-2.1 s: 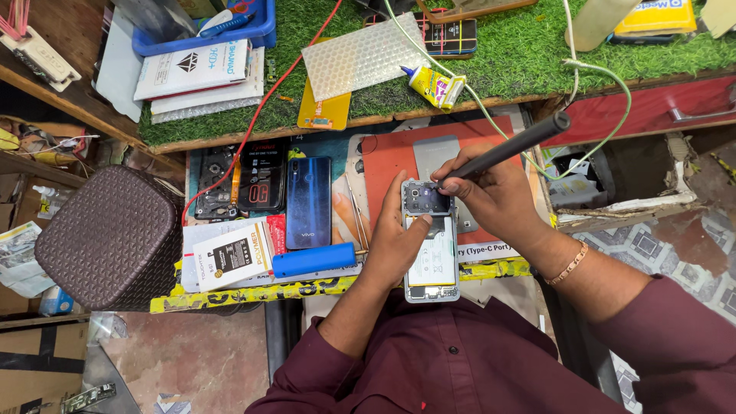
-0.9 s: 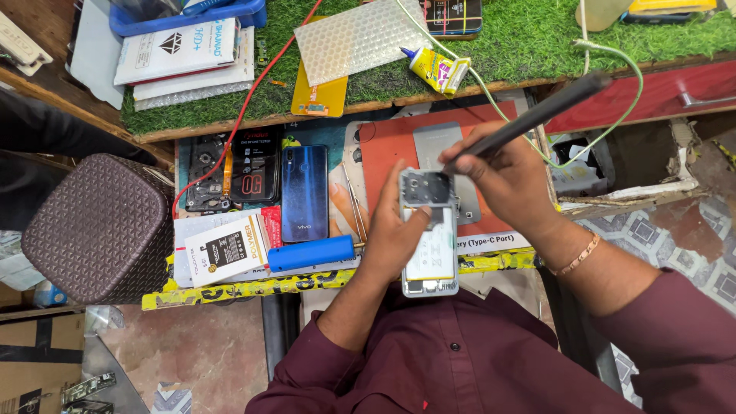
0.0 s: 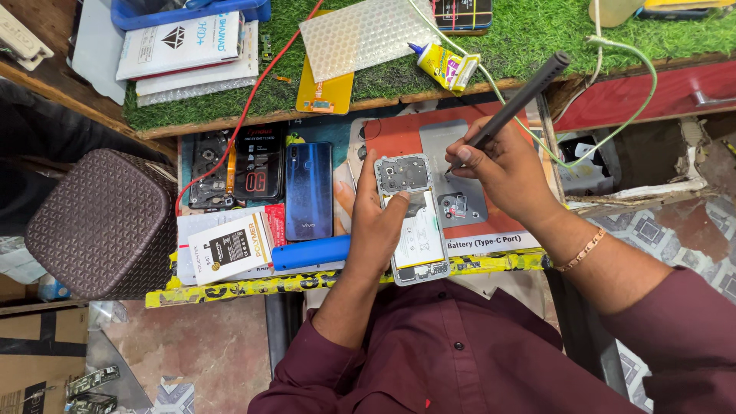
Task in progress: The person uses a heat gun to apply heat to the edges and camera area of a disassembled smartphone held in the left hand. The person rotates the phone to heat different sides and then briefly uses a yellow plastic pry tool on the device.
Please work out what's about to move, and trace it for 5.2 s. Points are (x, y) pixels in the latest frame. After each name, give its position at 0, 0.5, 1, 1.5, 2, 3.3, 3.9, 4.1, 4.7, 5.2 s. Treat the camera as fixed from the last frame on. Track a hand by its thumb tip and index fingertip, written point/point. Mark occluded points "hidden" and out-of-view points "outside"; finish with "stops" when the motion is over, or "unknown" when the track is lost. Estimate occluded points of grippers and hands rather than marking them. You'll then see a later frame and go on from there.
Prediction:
opened smartphone with exposed battery: (412, 220) (428, 234) (435, 239) (435, 239) (433, 240) (432, 241) (434, 242) (433, 241) (434, 242) (410, 222)
gray pen-shaped electric screwdriver: (509, 112) (542, 114) (534, 119) (532, 124) (527, 123) (523, 126) (499, 167) (501, 159) (503, 155) (510, 115)
left hand: (405, 194)/(377, 152) (427, 207)/(407, 158) (435, 211)/(418, 162) (434, 214)/(416, 166) (434, 212)/(424, 168) (432, 209)/(424, 165) (438, 219)/(419, 165) (438, 219)/(419, 164) (437, 219)/(419, 164) (401, 200)/(371, 156)
right hand: (463, 150)/(470, 138) (488, 141)/(491, 125) (476, 151)/(481, 135) (473, 156)/(476, 140) (472, 157)/(475, 140) (468, 158)/(474, 142) (445, 189)/(447, 174) (446, 184)/(448, 170) (447, 183)/(446, 172) (464, 153)/(472, 144)

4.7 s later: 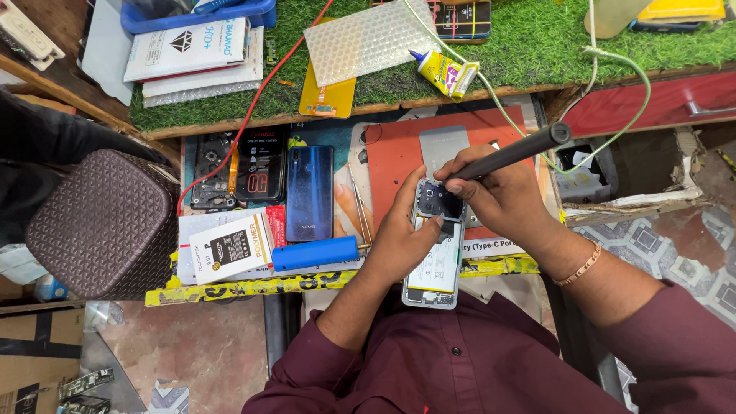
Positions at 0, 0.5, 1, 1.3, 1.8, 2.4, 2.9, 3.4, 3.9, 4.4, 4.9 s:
opened smartphone with exposed battery: (436, 244) (413, 223) (415, 227) (416, 228) (423, 230) stops
gray pen-shaped electric screwdriver: (506, 158) (514, 118) (496, 126) (518, 124) (515, 129) (525, 134) (525, 134) (518, 132) (523, 132) (520, 134) (516, 141)
left hand: (440, 221)/(422, 166) (404, 201)/(374, 157) (409, 202)/(379, 155) (424, 204)/(422, 180) (437, 204)/(435, 202) (432, 209)/(435, 202) (431, 209)/(434, 204) (429, 206)/(435, 201) (432, 210)/(434, 204) (426, 206)/(433, 199) (426, 206)/(432, 200)
right hand: (450, 185)/(449, 174) (467, 155)/(475, 146) (458, 161)/(463, 150) (473, 155)/(476, 145) (470, 166)/(467, 156) (479, 172)/(474, 155) (480, 174)/(474, 158) (474, 170)/(470, 156) (480, 168)/(475, 157) (472, 176)/(471, 157) (464, 185)/(454, 176)

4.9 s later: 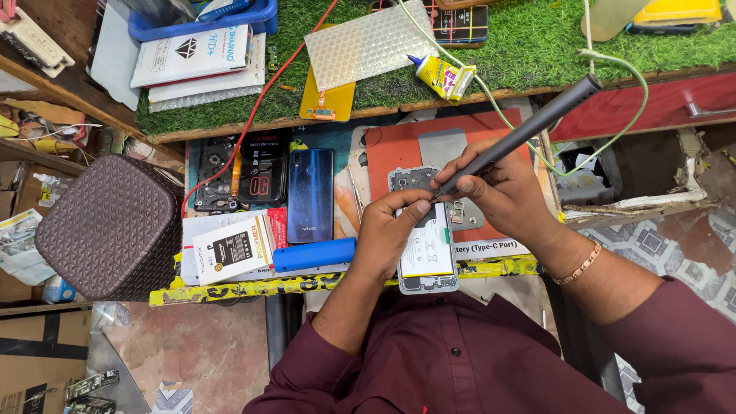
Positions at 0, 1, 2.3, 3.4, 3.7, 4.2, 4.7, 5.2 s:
opened smartphone with exposed battery: (422, 230) (448, 233) (452, 234) (451, 240) (451, 240) (439, 227) (432, 225) (432, 225)
gray pen-shaped electric screwdriver: (515, 139) (516, 127) (513, 135) (481, 184) (480, 184) (547, 127) (521, 135) (515, 142)
left hand: (426, 205)/(432, 198) (441, 242)/(450, 240) (446, 239)/(454, 238) (455, 246)/(461, 248) (455, 246)/(461, 246) (435, 215)/(443, 214) (432, 215)/(436, 211) (433, 216)/(437, 212)
right hand: (463, 183)/(454, 174) (472, 161)/(470, 151) (461, 177)/(459, 163) (438, 212)/(438, 197) (436, 213)/(437, 195) (487, 172)/(485, 150) (471, 185)/(469, 164) (465, 196)/(461, 177)

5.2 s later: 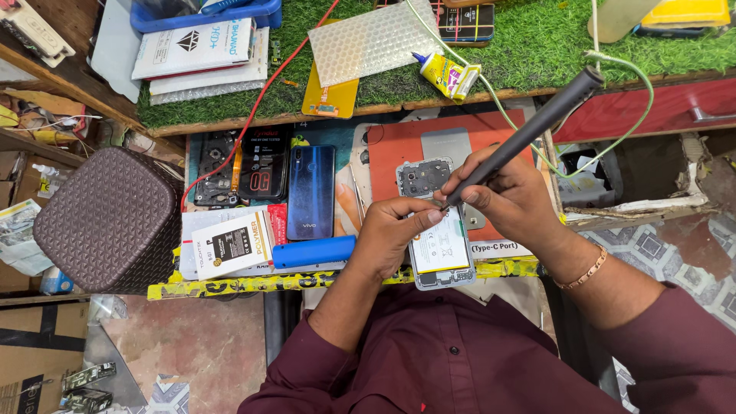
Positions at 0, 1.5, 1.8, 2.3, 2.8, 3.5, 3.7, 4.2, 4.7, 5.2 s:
opened smartphone with exposed battery: (435, 224) (450, 240) (450, 242) (448, 243) (447, 244) (412, 211) (416, 214) (410, 212) stops
gray pen-shaped electric screwdriver: (520, 141) (510, 164) (498, 173) (499, 166) (497, 162) (524, 110) (505, 119) (526, 114) (504, 109) (493, 118)
left hand: (435, 216)/(440, 211) (444, 231)/(429, 172) (443, 229)/(431, 172) (441, 232)/(447, 179) (440, 233)/(447, 176) (397, 196)/(407, 166) (403, 199)/(409, 164) (396, 198)/(400, 167) (392, 196)/(393, 164) (397, 198)/(387, 156)
right hand: (468, 195)/(465, 177) (447, 195)/(451, 176) (441, 201)/(442, 182) (441, 197)/(441, 181) (442, 195)/(440, 180) (490, 131)/(483, 130) (490, 145)/(487, 121) (534, 111)/(516, 107) (468, 152)/(472, 135) (461, 158)/(463, 145)

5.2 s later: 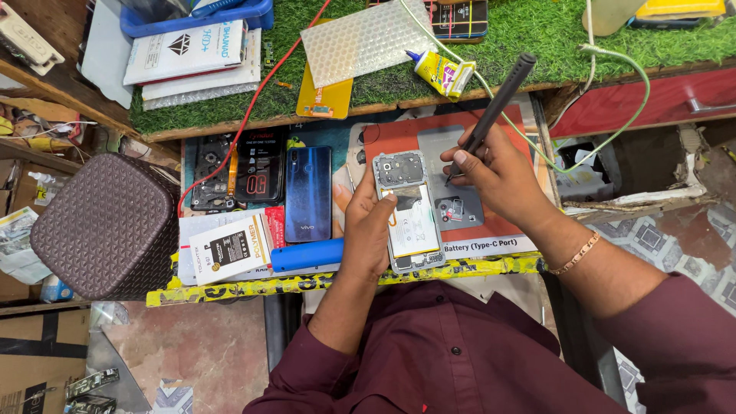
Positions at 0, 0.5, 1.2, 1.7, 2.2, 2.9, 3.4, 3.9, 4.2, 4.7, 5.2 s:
opened smartphone with exposed battery: (408, 213) (425, 218) (436, 222) (438, 222) (447, 225) (446, 226) (444, 223) (443, 225) (441, 226) (443, 223) (446, 228)
gray pen-shaped electric screwdriver: (492, 115) (526, 125) (509, 136) (503, 133) (548, 137) (555, 125) (549, 129) (547, 145) (539, 153) (535, 130) (543, 148)
left hand: (396, 197)/(385, 155) (430, 202)/(429, 186) (446, 216)/(443, 211) (448, 215)/(444, 207) (448, 202)/(432, 153) (443, 190)/(432, 152) (444, 195)/(446, 188) (432, 189)/(438, 185) (428, 188)/(434, 187) (441, 194)/(443, 186) (445, 202)/(422, 150)
right hand: (460, 156)/(462, 142) (482, 157)/(480, 141) (464, 185)/(465, 165) (459, 185)/(461, 166) (480, 161)/(490, 138) (485, 160)/(496, 144) (482, 167)/(491, 148) (479, 178)/(484, 156) (474, 184)/(475, 161) (476, 167)/(480, 143) (473, 168)/(480, 146)

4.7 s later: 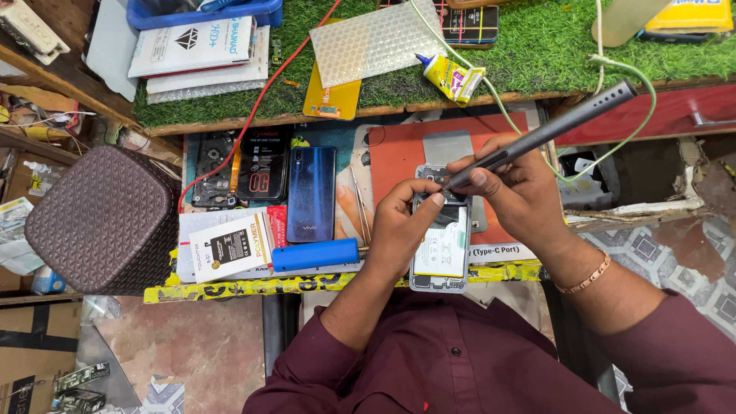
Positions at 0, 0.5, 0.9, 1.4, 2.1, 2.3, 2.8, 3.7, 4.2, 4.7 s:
opened smartphone with exposed battery: (442, 229) (445, 234) (445, 236) (446, 238) (447, 241) (446, 242) (407, 209) (428, 223) stops
gray pen-shaped electric screwdriver: (536, 139) (543, 157) (532, 163) (527, 161) (525, 154) (524, 153) (511, 123) (510, 135) (528, 136) (531, 136)
left hand: (440, 199)/(442, 192) (443, 208)/(422, 155) (447, 213)/(432, 163) (447, 216)/(430, 164) (445, 218)/(432, 164) (442, 219)/(432, 164) (388, 194)/(374, 152) (438, 213)/(438, 205) (429, 210)/(432, 200) (432, 208)/(435, 202)
right hand: (476, 174)/(481, 151) (473, 175)/(481, 153) (465, 179)/(472, 157) (465, 182)/(468, 161) (464, 179)/(464, 160) (461, 179)/(459, 164) (472, 161)/(478, 149) (470, 170)/(468, 163) (479, 169)/(477, 157) (477, 174)/(480, 156)

